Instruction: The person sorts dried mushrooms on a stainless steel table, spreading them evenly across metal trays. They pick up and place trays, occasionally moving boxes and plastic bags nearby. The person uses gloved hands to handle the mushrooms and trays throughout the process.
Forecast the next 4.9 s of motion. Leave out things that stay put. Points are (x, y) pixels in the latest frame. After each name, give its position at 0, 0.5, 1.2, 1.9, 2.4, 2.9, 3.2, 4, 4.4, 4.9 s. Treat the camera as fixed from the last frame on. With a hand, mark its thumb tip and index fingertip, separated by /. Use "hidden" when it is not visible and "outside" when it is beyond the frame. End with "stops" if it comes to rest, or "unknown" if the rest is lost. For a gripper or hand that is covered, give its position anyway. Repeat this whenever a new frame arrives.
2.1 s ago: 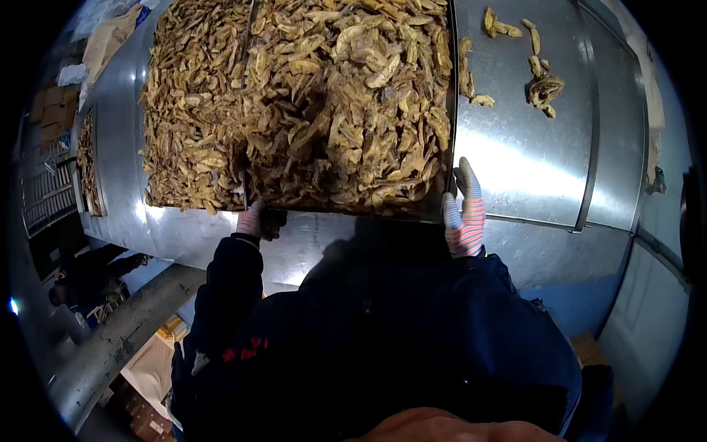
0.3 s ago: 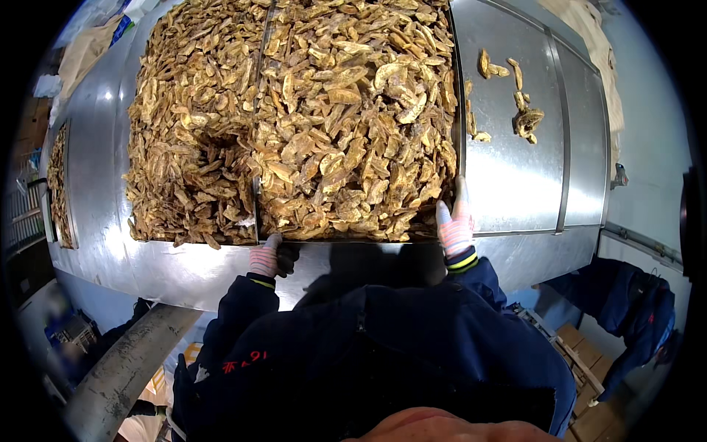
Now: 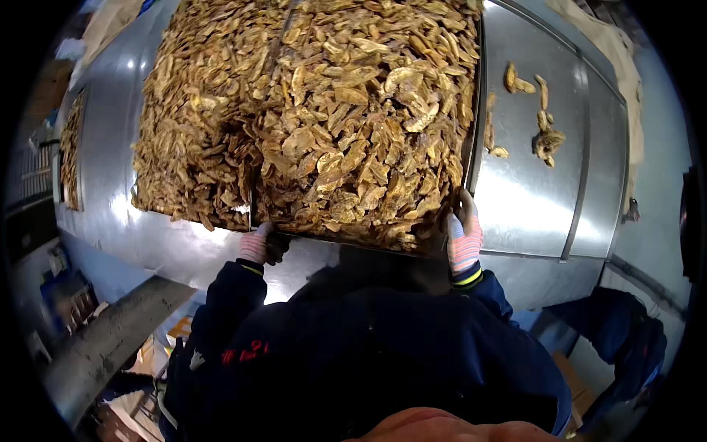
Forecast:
metal tray heaped with dried mushrooms: (370, 116) (368, 100) (378, 117) (373, 110) (337, 147) (310, 68) stops
metal tray heaped with dried mushrooms: (208, 110) (208, 110) (208, 110) (208, 110) (238, 94) (217, 78) stops
left hand: (271, 219)/(283, 237) (276, 216)/(279, 237) (269, 225)/(276, 244) (259, 217)/(268, 234) (217, 197)/(221, 211) (276, 221)/(279, 216) (371, 236)/(370, 235) (418, 235)/(410, 227) (333, 276)/(328, 273) (235, 217)/(215, 220)
right hand: (451, 217)/(464, 191) (481, 100)/(483, 90) (481, 117)/(477, 101) (493, 95)/(496, 80) (464, 81)/(468, 62) (506, 247)/(502, 228) (518, 273)/(510, 259) (515, 245)/(507, 238) (467, 248)/(459, 229) (459, 126)/(456, 105)

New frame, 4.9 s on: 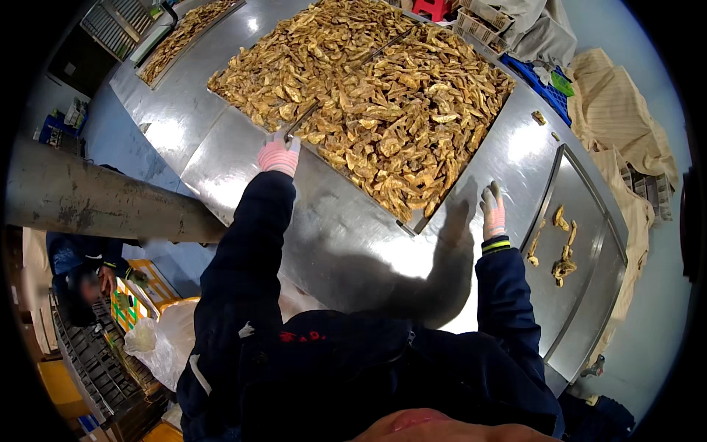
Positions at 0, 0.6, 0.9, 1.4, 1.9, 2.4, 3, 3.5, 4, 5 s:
metal tray heaped with dried mushrooms: (409, 116) (406, 121) (406, 133) (405, 130) (360, 106) (295, 63) (312, 37) stops
metal tray heaped with dried mushrooms: (300, 61) (300, 61) (292, 77) (306, 73) (253, 69) (229, 39) (255, 12) stops
large dried mushroom slice: (539, 117) (539, 117) (539, 117) (539, 117) (539, 117) (539, 117) (539, 117) (539, 117) (539, 117) (580, 220)
left hand: (298, 141)/(280, 134) (288, 134)/(286, 124) (290, 139)/(288, 129) (279, 155)/(281, 149) (241, 121)/(241, 116) (263, 117)/(262, 94) (294, 157)/(297, 145) (492, 129)/(498, 106) (536, 126)/(538, 100) (574, 207)/(578, 193)
right hand: (486, 191)/(490, 183) (459, 173)/(475, 156) (462, 184)/(475, 165) (489, 143)/(493, 136) (422, 107)/(429, 96) (326, 56)/(347, 49) (429, 184)/(431, 167) (519, 297)/(539, 283) (512, 316)/(527, 299) (520, 307)/(533, 295)

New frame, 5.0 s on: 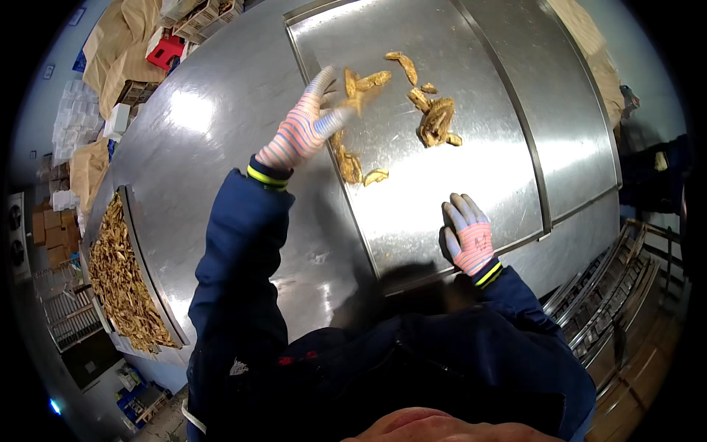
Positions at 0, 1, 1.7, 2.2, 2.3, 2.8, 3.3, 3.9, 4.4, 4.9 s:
left hand: (334, 97)/(324, 66) (301, 116)/(301, 108) (381, 237)/(384, 218) (407, 316)/(410, 305) (396, 332)/(396, 317) (351, 379)/(345, 374) (403, 399)/(399, 396) (434, 398)/(434, 393) (436, 416)/(438, 413) (407, 431)/(409, 427)
right hand: (451, 230)/(449, 204) (452, 249)/(455, 233) (441, 242)/(448, 227) (482, 372)/(479, 369) outside outside outside (404, 395)/(397, 390) (404, 356)/(401, 347) (356, 388)/(357, 380)

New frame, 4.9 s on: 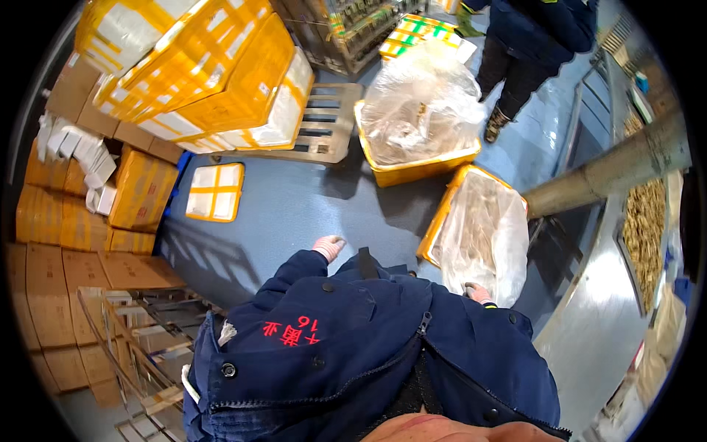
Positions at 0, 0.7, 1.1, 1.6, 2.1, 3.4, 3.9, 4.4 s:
left hand: (345, 243)/(343, 241) (301, 232)/(302, 237) (319, 210)/(316, 214) (369, 179)/(366, 182) (398, 154)/(398, 156) (401, 156)/(405, 157) (449, 162)/(446, 166) (454, 179)/(445, 185)
right hand: (467, 287)/(464, 285) (424, 257)/(425, 252) (452, 277)/(451, 274) (460, 264)/(458, 262) (467, 254)/(465, 255) unknown

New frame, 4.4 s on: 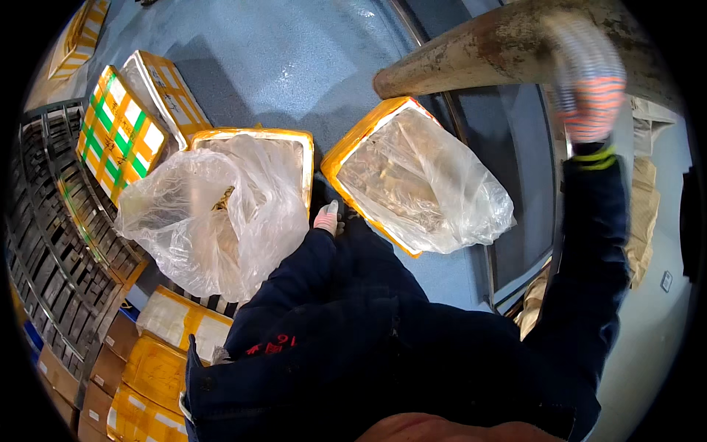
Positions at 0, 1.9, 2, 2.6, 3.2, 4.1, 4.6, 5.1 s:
yellow-taped foam box with open plastic bag of mushrooms: (230, 208) (235, 182) (232, 181) (176, 207) (176, 207) hidden hidden hidden
left hand: (336, 200)/(336, 205) (337, 191)/(339, 190) (336, 195)/(338, 194) (314, 206)/(316, 203) (296, 133)/(305, 118) (211, 63)/(209, 62) outside outside
right hand: (558, 47)/(563, 24) (466, 33)/(457, 18) (462, 38)/(454, 24) (516, 31)/(507, 6) outside outside outside unknown

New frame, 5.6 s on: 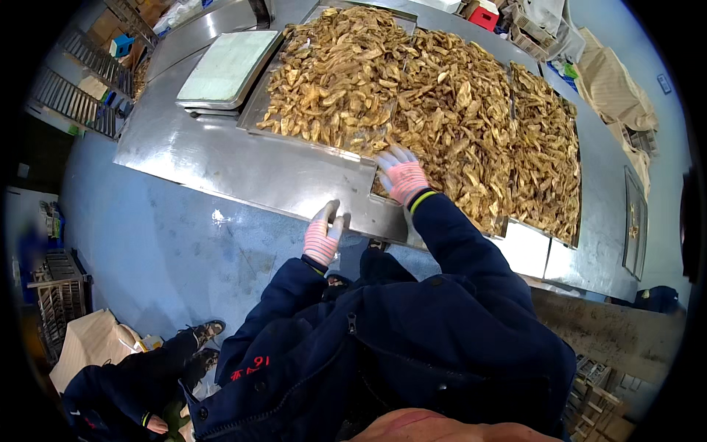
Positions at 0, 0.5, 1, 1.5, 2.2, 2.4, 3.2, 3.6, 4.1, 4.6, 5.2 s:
left hand: (342, 220)/(337, 204) (411, 171)/(394, 142) (404, 165)/(400, 140) (360, 152)/(360, 137) (319, 179)/(323, 163) (294, 180)/(295, 163) (377, 166)/(384, 152) (348, 171)/(351, 158) (256, 300)/(254, 297) (374, 355)/(378, 354) (332, 358)/(331, 356)
right hand: (385, 176)/(381, 160) (399, 99)/(398, 80) (423, 90)/(423, 83) (421, 78)/(423, 63) (422, 132)/(423, 118) (428, 120)/(432, 105) (425, 70)/(429, 59) (408, 125)/(401, 107) (284, 168)/(274, 166) (252, 188)/(252, 183) (267, 218)/(267, 215)

